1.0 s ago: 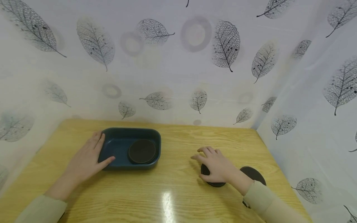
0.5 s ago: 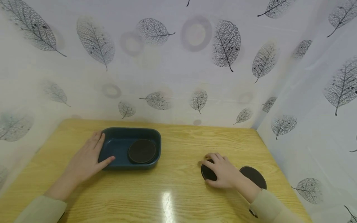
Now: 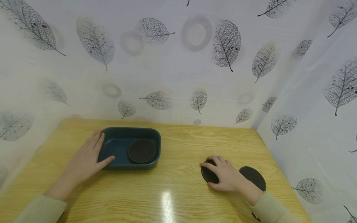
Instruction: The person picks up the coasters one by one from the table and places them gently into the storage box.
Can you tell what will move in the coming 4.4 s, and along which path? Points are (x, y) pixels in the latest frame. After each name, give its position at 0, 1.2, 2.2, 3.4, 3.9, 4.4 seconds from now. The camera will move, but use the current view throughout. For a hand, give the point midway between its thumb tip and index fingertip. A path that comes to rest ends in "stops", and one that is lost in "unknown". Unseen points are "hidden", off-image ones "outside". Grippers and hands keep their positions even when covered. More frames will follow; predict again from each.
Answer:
round black coaster: (214, 172) (209, 166) (186, 146) (150, 142) (142, 148) (142, 150)
right hand: (203, 174) (198, 168) (176, 150) (141, 146) (131, 151) (131, 152)

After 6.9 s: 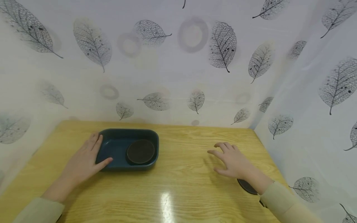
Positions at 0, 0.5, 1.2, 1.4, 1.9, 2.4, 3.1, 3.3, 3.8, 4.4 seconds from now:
round black coaster: (250, 182) (250, 182) (250, 180) (250, 180) (250, 179) (250, 177) (240, 167) (235, 162) (218, 153) (201, 146)
right hand: (210, 160) (229, 164) (240, 173) (239, 175) (238, 176) (238, 176) (230, 166) (224, 162) (208, 154) (192, 148)

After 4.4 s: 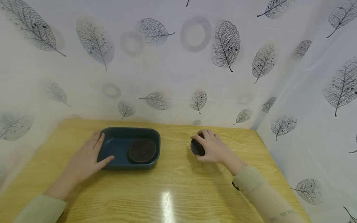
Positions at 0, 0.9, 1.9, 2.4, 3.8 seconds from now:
round black coaster: (203, 146) (177, 138) (149, 140) (142, 147) (142, 151)
right hand: (193, 147) (168, 141) (139, 143) (131, 149) (156, 148)

